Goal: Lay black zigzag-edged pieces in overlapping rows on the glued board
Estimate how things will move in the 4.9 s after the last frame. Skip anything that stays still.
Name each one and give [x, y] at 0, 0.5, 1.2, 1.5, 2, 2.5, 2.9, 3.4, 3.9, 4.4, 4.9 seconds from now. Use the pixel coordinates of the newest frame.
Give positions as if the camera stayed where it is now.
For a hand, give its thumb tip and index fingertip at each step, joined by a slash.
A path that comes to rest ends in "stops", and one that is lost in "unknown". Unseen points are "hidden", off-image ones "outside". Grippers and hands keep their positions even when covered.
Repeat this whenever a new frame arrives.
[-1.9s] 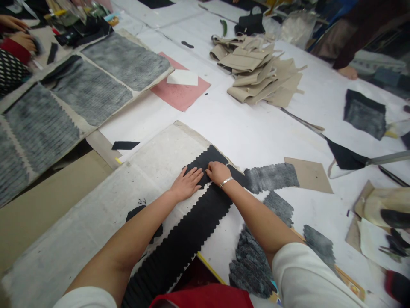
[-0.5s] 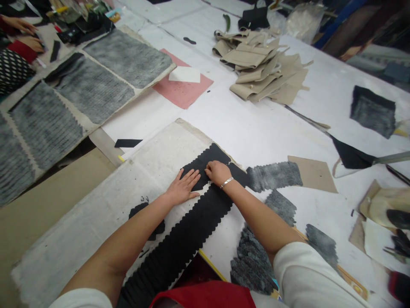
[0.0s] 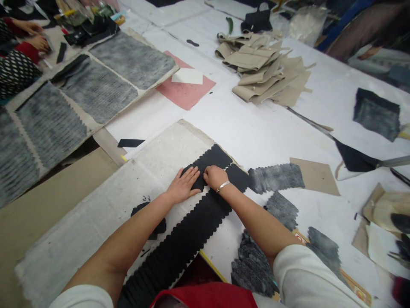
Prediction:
stack of black fabric pieces: [192, 177] [192, 177] [190, 184] [186, 185] [186, 185] [183, 186] [175, 195] [167, 204] [176, 205] [174, 203] [178, 202]
left hand: [199, 190]/[200, 172] [199, 184]/[195, 169] [187, 174]/[187, 164] [188, 176]/[192, 167] [187, 176]/[193, 171] [187, 183]/[189, 175] [184, 185]/[183, 179] [179, 189]/[178, 190] [184, 193]/[187, 189] [186, 193]/[192, 189] [191, 194]/[194, 192]
right hand: [205, 174]/[206, 174] [204, 174]/[205, 175] [201, 177]/[203, 176] [195, 184]/[200, 179] [196, 184]/[196, 181] [195, 183]/[196, 183] [189, 190]/[191, 191] [202, 181]/[203, 179] [204, 178]/[203, 178] [204, 181]/[201, 181] [203, 181]/[202, 182]

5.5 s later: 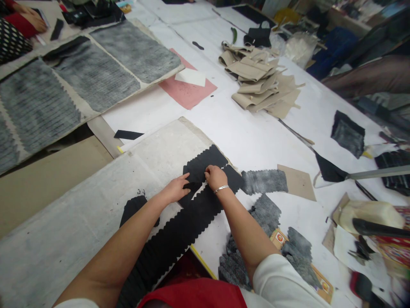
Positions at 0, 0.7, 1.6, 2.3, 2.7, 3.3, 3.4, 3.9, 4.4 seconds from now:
stack of black fabric pieces: [187, 192] [187, 190] [187, 190] [177, 187] [176, 188] [181, 189] [182, 189] [175, 184] [175, 184]
left hand: [189, 190]/[192, 187] [189, 190]/[192, 186] [188, 189]/[191, 185] [181, 186]/[179, 186] [179, 187]/[178, 187] [182, 187]/[183, 184] [182, 187]/[185, 182] [176, 184]/[177, 181] [175, 183]/[176, 184]
right hand: [206, 173]/[206, 173] [205, 173]/[205, 172] [208, 170]/[207, 171] [201, 172]/[201, 172] [198, 171]/[199, 171] [197, 172]/[197, 172] [196, 171]/[196, 171] [185, 178]/[186, 180] [199, 172]/[200, 171]

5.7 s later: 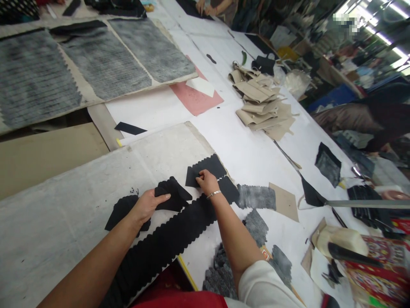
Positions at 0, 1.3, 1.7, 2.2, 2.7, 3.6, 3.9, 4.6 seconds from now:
stack of black fabric pieces: [172, 194] [173, 197] [173, 197] [174, 197] [174, 199] [176, 199] [174, 198] [187, 184]
left hand: [171, 195]/[173, 193] [172, 199]/[174, 196] [173, 199]/[174, 196] [175, 199]/[176, 197] [174, 201]/[175, 196] [173, 201]/[175, 196] [173, 201]/[176, 194] [189, 184]/[188, 183]
right hand: [197, 179]/[198, 175] [200, 179]/[201, 175] [201, 178]/[203, 174] [201, 178]/[203, 175] [210, 177]/[212, 174] [199, 181]/[201, 180] [188, 191]/[189, 199] [197, 186]/[199, 188]

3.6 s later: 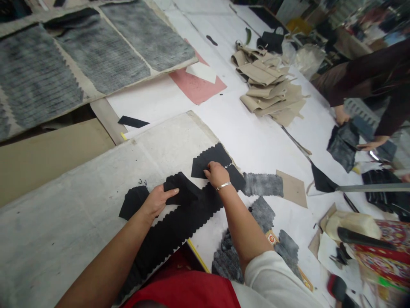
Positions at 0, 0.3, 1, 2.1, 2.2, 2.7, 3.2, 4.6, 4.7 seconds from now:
stack of black fabric pieces: [182, 188] [181, 187] [192, 174] [190, 175] [189, 176] [182, 175] [184, 175] [188, 171] [188, 171]
left hand: [179, 190]/[181, 186] [179, 190]/[182, 184] [194, 174]/[193, 173] [191, 175]/[189, 174] [192, 175]/[189, 174] [186, 174]/[182, 173] [188, 175]/[185, 172] [192, 171]/[189, 170] [192, 170]/[189, 169]
right hand: [204, 171]/[206, 170] [194, 181]/[195, 189] [202, 176]/[205, 178] [203, 176]/[205, 178] [203, 176]/[205, 178] [203, 177]/[206, 179] [202, 176]/[205, 179] [201, 179]/[203, 184] [201, 180]/[203, 183]

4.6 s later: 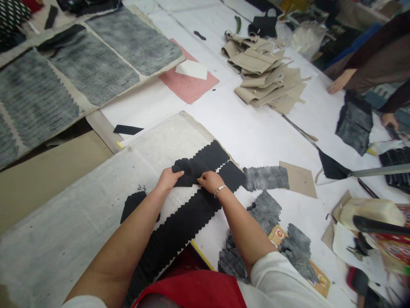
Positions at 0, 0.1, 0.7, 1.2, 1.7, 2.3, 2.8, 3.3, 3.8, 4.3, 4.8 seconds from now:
stack of black fabric pieces: [184, 172] [184, 172] [179, 172] [181, 178] [181, 179] [184, 179] [183, 179] [182, 180] [180, 181] stops
left hand: [187, 172]/[185, 171] [187, 171]/[185, 171] [183, 172]/[180, 171] [184, 177]/[183, 175] [184, 181]/[182, 179] [184, 181]/[183, 179] [183, 181]/[182, 179] [179, 182]/[178, 180] [177, 183]/[176, 180] stops
right hand: [198, 179]/[201, 183] [199, 179]/[202, 183] [198, 180]/[203, 181] [185, 182]/[191, 184] [187, 182]/[194, 184] [193, 181]/[196, 183] [194, 180]/[197, 182] [194, 180]/[198, 182] [194, 180]/[198, 181] [192, 179]/[197, 179] [191, 180]/[194, 181]

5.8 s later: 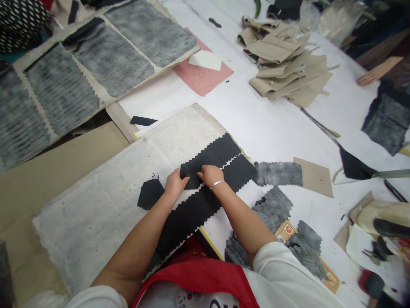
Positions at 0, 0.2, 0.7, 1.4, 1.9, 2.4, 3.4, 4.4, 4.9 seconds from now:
stack of black fabric pieces: [190, 175] [188, 176] [188, 176] [186, 176] [185, 178] [185, 179] [183, 180] [183, 161] [208, 128]
left hand: [188, 177]/[183, 173] [187, 177]/[182, 173] [187, 178]/[182, 173] [184, 180]/[179, 175] [182, 181]/[179, 178] [181, 182]/[179, 179] [180, 183]/[177, 181] [186, 166]/[185, 165] [206, 130]/[206, 129]
right hand: [199, 174]/[202, 174] [199, 174]/[202, 174] [194, 174]/[198, 174] [194, 174]/[198, 174] [194, 174]/[198, 174] [194, 174]/[198, 173] [189, 178]/[194, 176] [186, 168]/[196, 165] [217, 129]/[217, 131]

